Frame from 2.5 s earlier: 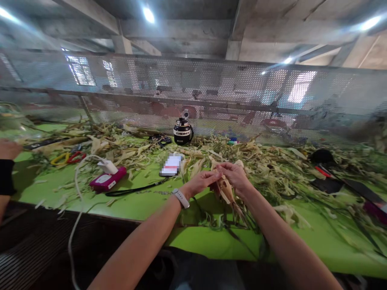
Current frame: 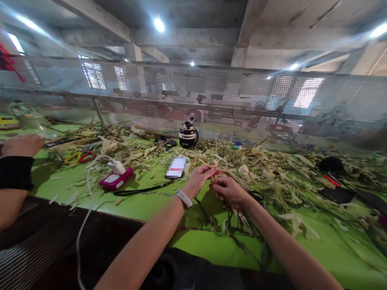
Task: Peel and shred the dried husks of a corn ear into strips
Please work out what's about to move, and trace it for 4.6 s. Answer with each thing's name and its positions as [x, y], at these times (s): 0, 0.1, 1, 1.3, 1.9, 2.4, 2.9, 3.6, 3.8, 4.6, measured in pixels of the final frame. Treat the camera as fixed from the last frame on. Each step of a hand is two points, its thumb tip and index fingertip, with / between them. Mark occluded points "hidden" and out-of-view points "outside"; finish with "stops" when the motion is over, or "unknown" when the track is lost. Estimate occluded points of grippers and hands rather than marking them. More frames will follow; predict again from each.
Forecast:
corn ear with dried husks: [230, 197] [230, 197] [229, 194] [229, 194] [231, 196] [231, 199] [228, 190] [228, 194] [228, 194] [226, 189]
left hand: [219, 169]/[219, 171] [220, 170]/[219, 170] [225, 177]/[221, 177] [224, 180]/[222, 182] [228, 181]/[227, 190] [228, 188]/[222, 198] [214, 163]/[218, 164] [214, 164]/[213, 166] [212, 164]/[213, 166] [219, 170]/[215, 174]
right hand: [210, 186]/[216, 192] [210, 189]/[216, 194] [223, 167]/[225, 175] [226, 165]/[224, 171] [221, 170]/[221, 170] [216, 173]/[216, 174] [239, 162]/[237, 169] [212, 177]/[217, 187] [218, 171]/[217, 187] [220, 170]/[223, 182]

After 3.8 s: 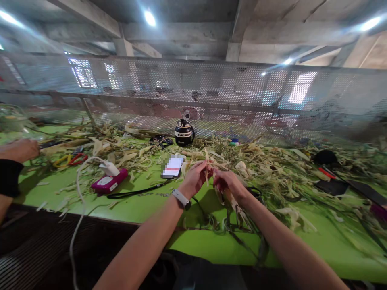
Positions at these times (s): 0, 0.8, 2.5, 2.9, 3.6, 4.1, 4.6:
left hand: [210, 161]/[210, 164] [217, 167]/[213, 172] [226, 181]/[221, 188] [223, 175]/[226, 180] [220, 171]/[221, 176] [215, 166]/[213, 171] [210, 162]/[210, 161]
right hand: [215, 169]/[215, 184] [217, 168]/[221, 179] [217, 170]/[213, 173] [222, 164]/[214, 167] [226, 160]/[221, 167] [214, 172]/[219, 181] [228, 160]/[228, 174]

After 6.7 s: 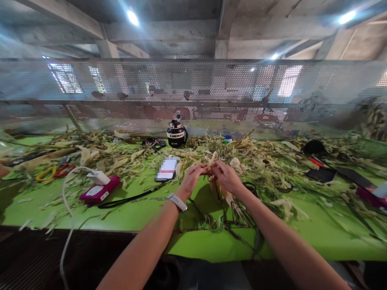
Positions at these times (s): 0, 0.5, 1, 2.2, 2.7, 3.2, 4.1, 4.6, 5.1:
left hand: [208, 169]/[212, 167] [210, 168]/[208, 166] [203, 165]/[201, 165] [209, 166]/[210, 167] [207, 165]/[204, 164] [208, 166]/[203, 163] [211, 170]/[209, 169] [209, 168]/[205, 164] [210, 168]/[203, 166]
right hand: [213, 168]/[211, 171] [213, 165]/[214, 163] [210, 170]/[209, 172] [214, 162]/[215, 167] [212, 164]/[213, 164] [214, 165]/[215, 162] [212, 166]/[213, 169] [210, 166]/[211, 168] [210, 168]/[209, 167]

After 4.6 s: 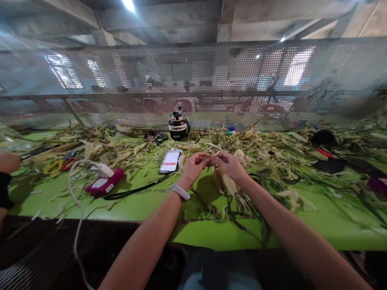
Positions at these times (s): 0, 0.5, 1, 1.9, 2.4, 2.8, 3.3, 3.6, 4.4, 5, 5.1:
left hand: [213, 160]/[209, 156] [213, 160]/[207, 158] [213, 160]/[207, 159] [215, 162]/[208, 157] [217, 163]/[211, 159] [218, 166]/[215, 161] [214, 168]/[215, 163] [214, 162]/[215, 163] [221, 167]/[217, 173] [216, 161]/[214, 164] [215, 161]/[214, 165]
right hand: [214, 158]/[215, 160] [213, 160]/[213, 159] [212, 164]/[205, 163] [214, 159]/[219, 156] [218, 158]/[222, 152] [217, 159]/[219, 158] [217, 159]/[217, 161] [217, 157]/[218, 159] [217, 157]/[218, 162] [215, 156]/[216, 165] [215, 157]/[217, 165]

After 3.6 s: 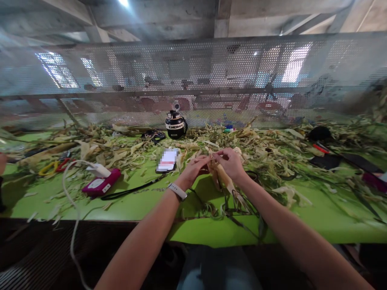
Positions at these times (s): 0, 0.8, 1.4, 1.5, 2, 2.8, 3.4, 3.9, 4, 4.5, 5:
left hand: [211, 160]/[212, 161] [218, 165]/[215, 170] [213, 159]/[211, 162] [212, 159]/[211, 163] [211, 157]/[209, 159] [218, 164]/[215, 170] [220, 165]/[219, 173] [216, 160]/[214, 168] [215, 159]/[213, 169] [213, 157]/[212, 166] [210, 156]/[205, 165]
right hand: [214, 155]/[215, 157] [215, 155]/[215, 160] [213, 154]/[214, 163] [213, 155]/[214, 163] [216, 153]/[219, 163] [213, 154]/[214, 160] [210, 156]/[209, 160] [215, 150]/[219, 163] [214, 153]/[219, 164] [218, 147]/[222, 162] [209, 160]/[217, 168]

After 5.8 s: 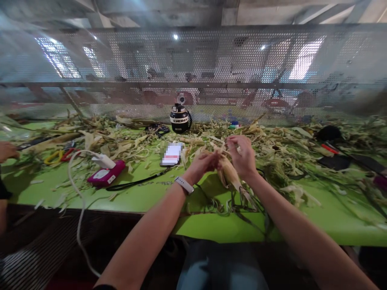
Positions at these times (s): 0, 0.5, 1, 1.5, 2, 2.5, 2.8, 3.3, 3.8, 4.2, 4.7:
left hand: [221, 152]/[223, 159] [213, 147]/[215, 144] [211, 147]/[212, 147] [218, 150]/[214, 154] [219, 153]/[213, 160] [224, 159]/[215, 167] [227, 163]/[220, 168] [229, 168]/[229, 164] [231, 170]/[227, 172] [223, 156]/[223, 162] [217, 150]/[220, 153]
right hand: [228, 142]/[226, 147] [209, 158]/[214, 164] [221, 146]/[220, 159] [215, 156]/[217, 159] [218, 150]/[223, 162] [220, 147]/[225, 159] [221, 147]/[224, 160] [217, 154]/[216, 153] [218, 150]/[220, 153] [222, 146]/[227, 159] [235, 139]/[238, 153]

